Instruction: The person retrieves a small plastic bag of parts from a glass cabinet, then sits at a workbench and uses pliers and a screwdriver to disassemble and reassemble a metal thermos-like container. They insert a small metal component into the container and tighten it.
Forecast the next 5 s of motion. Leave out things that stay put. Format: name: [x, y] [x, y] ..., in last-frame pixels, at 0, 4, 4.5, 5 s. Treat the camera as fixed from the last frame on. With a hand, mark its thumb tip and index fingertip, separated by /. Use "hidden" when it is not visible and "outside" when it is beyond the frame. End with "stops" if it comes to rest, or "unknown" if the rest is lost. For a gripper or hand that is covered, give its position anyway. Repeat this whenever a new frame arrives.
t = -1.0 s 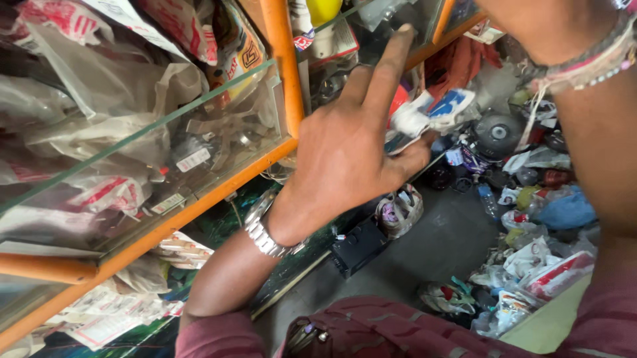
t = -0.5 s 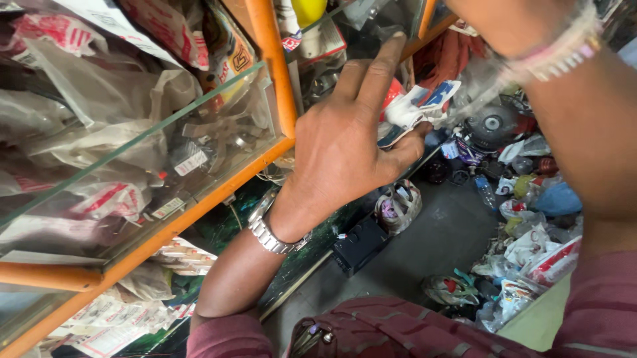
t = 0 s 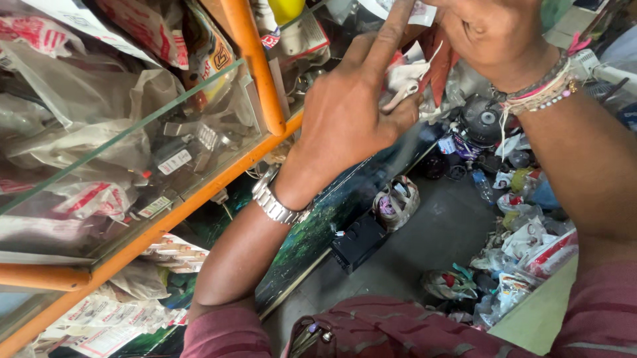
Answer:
small blue and clear plastic parts bag: [400, 10] [378, 114] [367, 86] [349, 87]
crumpled white, red and blue packet: [408, 80] [409, 173] [405, 150] [383, 148]
left hand: [409, 104]/outside [413, 199]/[412, 132] [411, 174]/[399, 106] [395, 169]/[385, 97]

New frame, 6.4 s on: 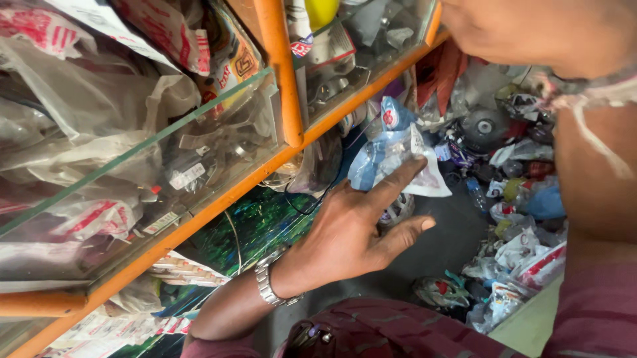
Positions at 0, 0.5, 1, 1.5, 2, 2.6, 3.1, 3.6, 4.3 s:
small blue and clear plastic parts bag: [395, 151] [393, 180] [328, 189] [337, 204] [313, 255] [298, 260] [290, 283] [313, 333] [299, 350]
left hand: [426, 230]/[416, 155] [420, 245]/[416, 195] [341, 218]/[333, 205] [327, 226]/[305, 189] [304, 261]/[307, 254] [267, 278]/[271, 275] [278, 302]/[281, 297] outside outside

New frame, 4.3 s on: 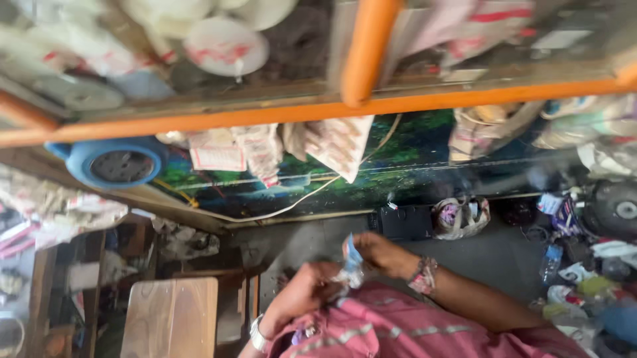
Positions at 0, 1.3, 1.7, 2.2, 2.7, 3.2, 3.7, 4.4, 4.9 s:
small blue and clear plastic parts bag: [350, 264] [87, 293] [45, 269] [66, 266] [53, 272] [45, 246] hidden hidden hidden
small metal mixer blade assembly: hidden hidden hidden [36, 266] [23, 307] [81, 259] [50, 261] [75, 243] [76, 243]
left hand: [339, 289]/[342, 284] [66, 320]/[74, 317] [47, 283]/[59, 282] [70, 280]/[42, 270] [51, 285]/[19, 282] [71, 250]/[32, 254] [43, 271]/[57, 264] [19, 255]/[19, 254] [26, 247]/[18, 248]
right hand: [351, 260]/[345, 258] [115, 264]/[117, 270] [58, 260]/[64, 265] [44, 264]/[43, 266] [30, 289]/[44, 295] [89, 254]/[94, 261] [54, 265]/[58, 269] [75, 244]/[78, 237] [76, 243]/[79, 236]

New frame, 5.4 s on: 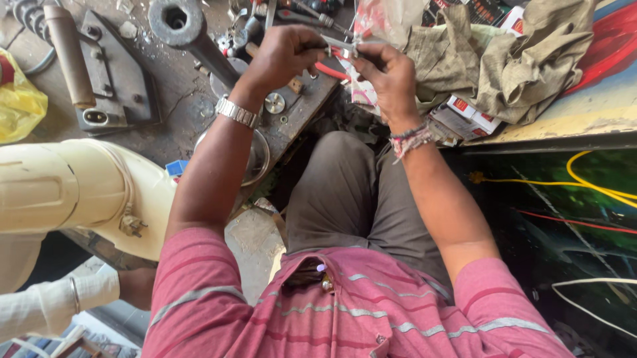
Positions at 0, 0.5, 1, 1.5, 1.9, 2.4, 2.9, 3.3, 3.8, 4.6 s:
small metal mixer blade assembly: [344, 50] [336, 44] [331, 42] [331, 40] [329, 44] [325, 37] [311, 38] [302, 35] [292, 30] [286, 17]
red-handled pliers: [331, 71] [331, 71] [331, 71] [331, 71] [331, 71] [331, 71] [331, 71] [331, 71] [316, 55] [334, 39]
left hand: [324, 50]/[325, 44] [324, 45]/[322, 41] [322, 42]/[322, 41] [324, 43]/[322, 42] [323, 46]/[322, 46] [321, 43]/[321, 38] [300, 28]/[316, 21] [298, 8]/[304, 22] [288, 5]/[294, 17] outside/[284, 2]
right hand: [355, 65]/[359, 53] [343, 49]/[345, 36] [339, 46]/[338, 34] [339, 48]/[337, 38] [336, 48]/[333, 41] [331, 44]/[331, 32] [319, 34]/[319, 32] [312, 28]/[311, 27] [324, 84]/[329, 62] [329, 57]/[334, 59]

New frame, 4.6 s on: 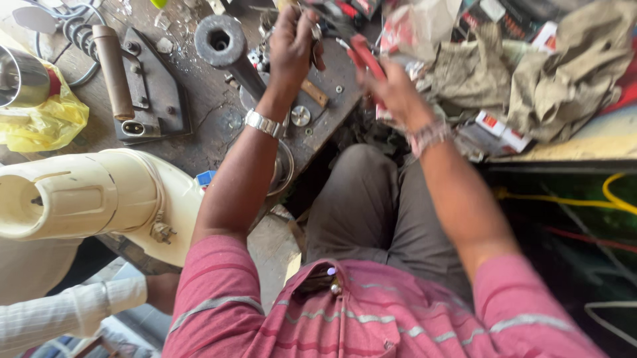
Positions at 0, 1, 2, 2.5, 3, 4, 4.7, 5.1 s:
small metal mixer blade assembly: [316, 35] [328, 44] [330, 47] [336, 40] [331, 48] [335, 44] [335, 43] [331, 48]
red-handled pliers: [362, 56] [354, 85] [358, 83] [358, 92] [356, 84] stops
left hand: [313, 13]/[314, 20] [324, 32]/[323, 41] [331, 32]/[335, 47] [339, 35]/[331, 36] [330, 31]/[333, 45] [333, 31]/[335, 42] [334, 31]/[335, 44] [327, 33]/[332, 45]
right hand: [356, 73]/[359, 75] [354, 126]/[345, 101] [363, 119]/[354, 92] [356, 127]/[348, 101] [360, 121]/[348, 94] [362, 120]/[353, 93] stops

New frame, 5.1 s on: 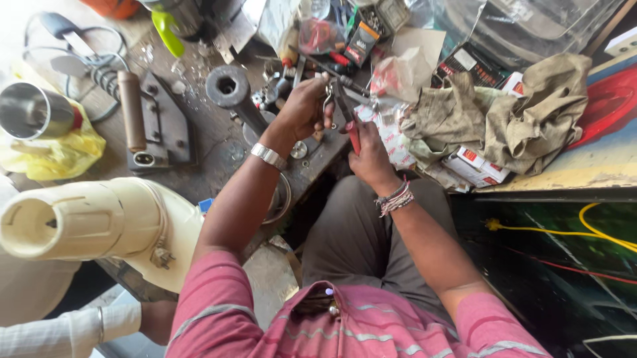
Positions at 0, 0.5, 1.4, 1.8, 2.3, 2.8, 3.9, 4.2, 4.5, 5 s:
small metal mixer blade assembly: [327, 92] [326, 87] [331, 80] [332, 79] [328, 81] [325, 85] [319, 83] [325, 73] [322, 83] [325, 77]
left hand: [324, 80]/[328, 89] [326, 78]/[322, 82] [334, 74]/[326, 78] [332, 72]/[325, 78] [323, 69]/[326, 81] [323, 69]/[329, 84] [318, 65]/[327, 83] [327, 70]/[321, 76] [322, 67]/[329, 82] [320, 61]/[327, 74]
right hand: [353, 152]/[348, 127] [349, 153]/[342, 128] [352, 157]/[341, 134] [349, 156]/[342, 130] [352, 150]/[344, 125] [352, 145]/[342, 122] [348, 142]/[340, 114] [349, 152]/[338, 135] [349, 143]/[339, 122] [352, 142]/[343, 126]

